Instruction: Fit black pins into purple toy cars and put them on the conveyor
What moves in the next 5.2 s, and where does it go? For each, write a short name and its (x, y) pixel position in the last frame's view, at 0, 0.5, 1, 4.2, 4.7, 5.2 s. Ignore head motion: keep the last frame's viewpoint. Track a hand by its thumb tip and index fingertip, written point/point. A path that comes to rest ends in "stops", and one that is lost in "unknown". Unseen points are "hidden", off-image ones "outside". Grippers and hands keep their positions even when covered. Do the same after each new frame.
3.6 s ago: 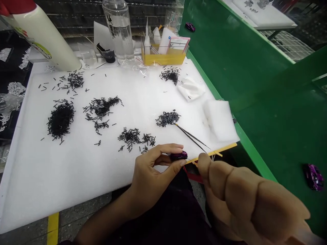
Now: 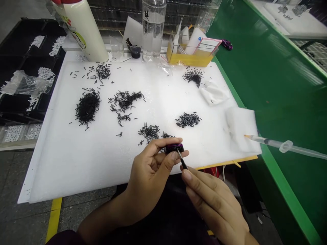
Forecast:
left hand: (180, 149)/(181, 142) (181, 151)/(183, 143) (180, 147)/(182, 143) (190, 143)/(194, 142) (194, 146)/(196, 147) (194, 152)/(198, 146)
right hand: (190, 185)/(177, 194) (197, 186)/(185, 187) unknown

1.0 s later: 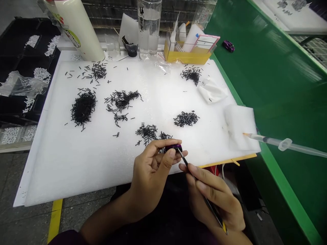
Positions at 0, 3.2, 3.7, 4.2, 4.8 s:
left hand: (176, 147)/(179, 143) (187, 143)/(191, 142) (191, 145)/(193, 147) (191, 152)/(196, 145) (196, 154)/(200, 151)

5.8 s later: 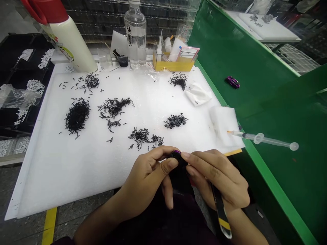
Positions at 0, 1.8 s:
left hand: (179, 156)/(185, 155) (207, 189)/(204, 157)

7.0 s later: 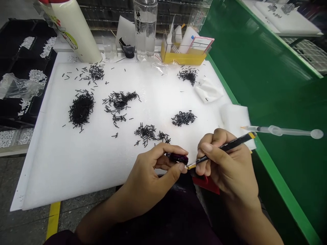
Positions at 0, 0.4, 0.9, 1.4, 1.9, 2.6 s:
left hand: (184, 164)/(187, 154) (185, 167)/(190, 157) (184, 162)/(190, 157) (182, 150)/(185, 149) (179, 153)/(182, 148) (180, 151)/(183, 148)
right hand: (200, 143)/(214, 152) (196, 142)/(208, 150) (198, 142)/(209, 151) unknown

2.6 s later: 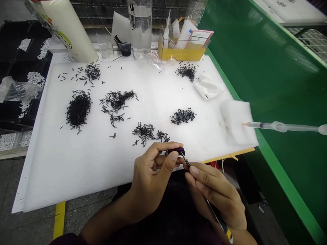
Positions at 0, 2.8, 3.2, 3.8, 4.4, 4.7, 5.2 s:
left hand: (178, 151)/(181, 147) (190, 147)/(189, 141) (186, 144)/(184, 144) (188, 148)/(190, 137) (188, 152)/(193, 143) (185, 153)/(192, 144) (192, 153)/(192, 146)
right hand: (189, 172)/(189, 180) (204, 185)/(193, 193) (216, 175)/(204, 171) (195, 152)/(192, 146) (200, 152)/(202, 148) (198, 151)/(199, 150) (198, 160)/(203, 151)

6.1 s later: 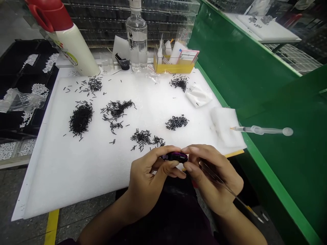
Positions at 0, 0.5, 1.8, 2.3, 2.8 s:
left hand: (178, 157)/(181, 149) (178, 166)/(185, 156) unknown
right hand: (185, 164)/(189, 150) (184, 166)/(190, 153) (276, 169)/(276, 173) (271, 164)/(277, 164) outside

